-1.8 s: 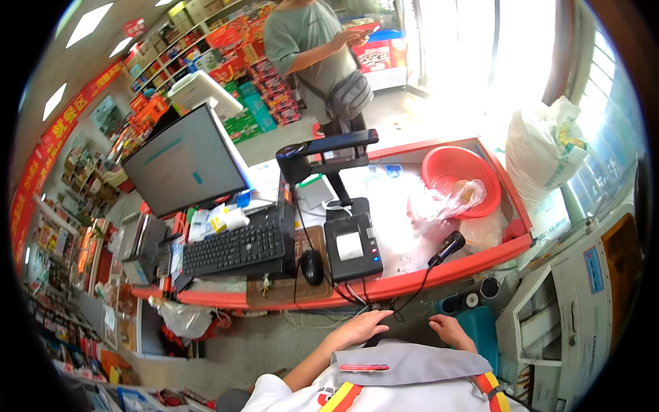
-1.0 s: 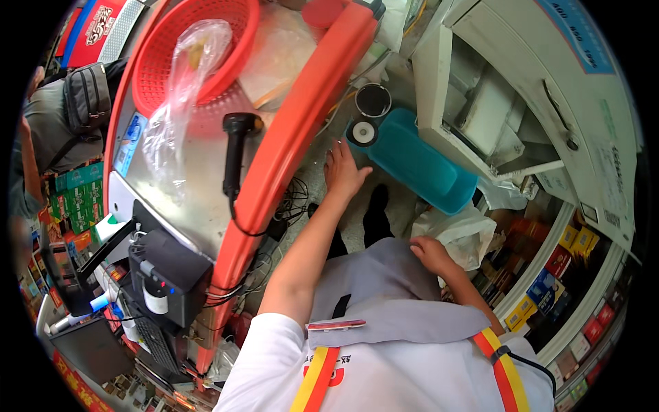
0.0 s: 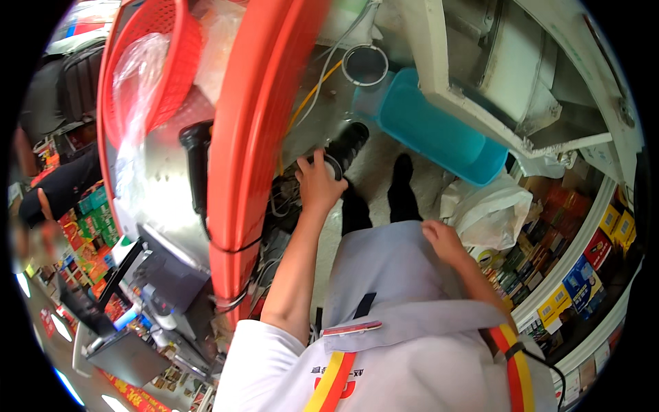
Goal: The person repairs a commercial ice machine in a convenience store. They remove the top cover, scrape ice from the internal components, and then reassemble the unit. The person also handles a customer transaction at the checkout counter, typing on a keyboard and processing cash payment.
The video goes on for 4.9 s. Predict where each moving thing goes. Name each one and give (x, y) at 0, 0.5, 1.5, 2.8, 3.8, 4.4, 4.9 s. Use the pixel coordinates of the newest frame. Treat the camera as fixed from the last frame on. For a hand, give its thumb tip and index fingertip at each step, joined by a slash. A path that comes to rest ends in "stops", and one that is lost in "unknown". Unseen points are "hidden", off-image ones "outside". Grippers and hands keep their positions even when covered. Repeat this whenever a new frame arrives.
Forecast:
black auger shaft with white end cap: (339, 153) (289, 344) (241, 362) (288, 329) (287, 233) (284, 245) (304, 228)
silver metal cylinder sleeve: (364, 66) (364, 66) (364, 66) (364, 66) (384, 71) (343, 137) (353, 100)
left hand: (340, 184)/(322, 152) (241, 401)/(205, 356) (246, 330)/(253, 312) (267, 378)/(231, 361) (323, 272)/(311, 250) (314, 280)/(302, 258) (324, 276)/(316, 254)
right hand: (426, 230)/(424, 224) (368, 212)/(350, 228) outside/(174, 357) (343, 177)/(341, 181) (390, 85)/(391, 75) (367, 146)/(362, 118) (368, 112)/(365, 91)

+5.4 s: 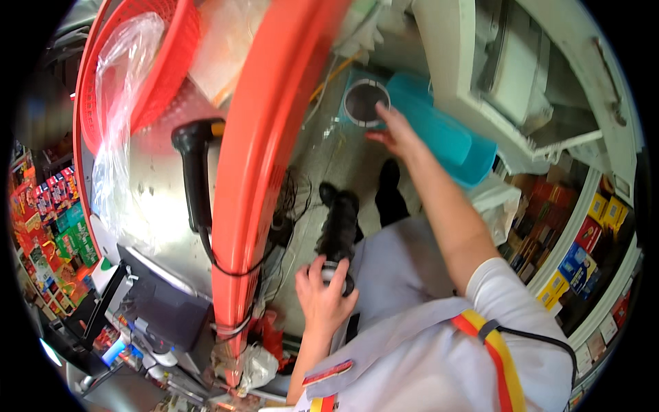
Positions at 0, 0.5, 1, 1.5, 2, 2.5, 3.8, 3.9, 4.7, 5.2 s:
black auger shaft with white end cap: (338, 235) (313, 315) (381, 407) (513, 394) hidden hidden (361, 124) (360, 112) (354, 100) (362, 97)
left hand: (348, 286)/(345, 261) outside outside (248, 320)/(282, 281) unknown
right hand: (381, 104)/(379, 103) (397, 189)/(372, 196) (536, 272)/(506, 201) unknown

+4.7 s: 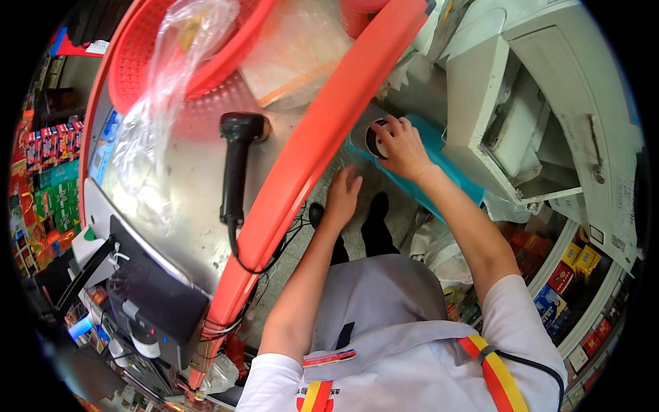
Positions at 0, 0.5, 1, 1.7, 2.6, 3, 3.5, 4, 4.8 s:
silver metal cylinder sleeve: (362, 137) (377, 143) (370, 157) (352, 192) hidden hidden (563, 380) (576, 380) (593, 332)
left hand: (358, 180)/(352, 165) (371, 137)/(362, 122) (334, 146)/(338, 150) (338, 176)/(354, 179) unknown
right hand: (385, 156)/(375, 124) (387, 147)/(398, 117) (382, 148)/(387, 131) (365, 231)/(355, 217) unknown

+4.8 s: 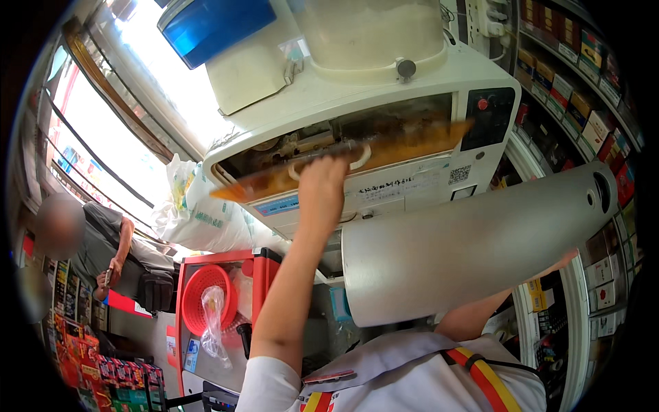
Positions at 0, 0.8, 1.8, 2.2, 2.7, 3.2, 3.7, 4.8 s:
silver metal cylinder sleeve: (479, 249) (340, 240) (328, 165) (335, 150) (337, 141) (346, 127) (347, 122) (346, 120)
amber transparent machine door: (345, 163) (359, 225) stops
left hand: (344, 177)/(344, 163) (239, 297)/(238, 258) (241, 213)/(231, 202) (252, 188)/(250, 178) (292, 174)/(279, 157) (281, 154)/(274, 146) (284, 150)/(278, 147) (297, 145)/(291, 139)
right hand: (569, 251)/(564, 194) (456, 243)/(438, 199) (418, 135)/(390, 135) (420, 115)/(396, 120) (422, 99)/(400, 106) (424, 94)/(398, 95) (434, 91)/(410, 102) (432, 86)/(416, 86)

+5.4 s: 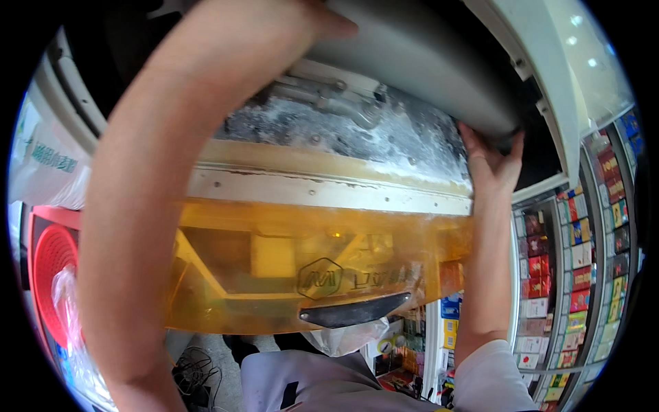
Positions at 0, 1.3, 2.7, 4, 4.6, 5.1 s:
silver metal cylinder sleeve: (422, 60) (405, 79) (390, 78) (396, 77) (422, 59) (434, 61)
left hand: (352, 54)/(345, 31) outside (220, 22)/(200, 7) (245, 28)/outside (234, 22)/outside (277, 29)/outside
right hand: (520, 130)/(488, 117) (496, 113)/(475, 103) (492, 114)/(471, 107) (500, 109)/(478, 96) (503, 89)/(475, 65) (505, 95)/(475, 66)

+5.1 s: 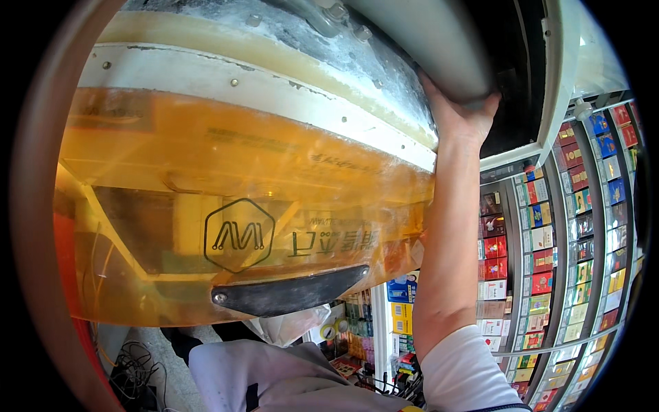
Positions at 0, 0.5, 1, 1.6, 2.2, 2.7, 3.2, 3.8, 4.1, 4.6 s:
silver metal cylinder sleeve: (438, 39) (432, 39) (432, 45) (430, 6) (420, 8) (420, 8) (420, 8) hidden hidden hidden
metal wrench with black socket: (314, 12) (314, 12) (314, 12) (314, 12) (233, 44) (205, 70) (239, 42) outside outside outside
right hand: (494, 90)/(468, 59) (495, 94)/(466, 61) (493, 94)/(469, 64) (465, 91)/(448, 79) (277, 48)/(251, 20) (279, 87)/(236, 33) (263, 61)/(253, 36) (304, 23)/outside (311, 10)/outside (323, 34)/(327, 39)

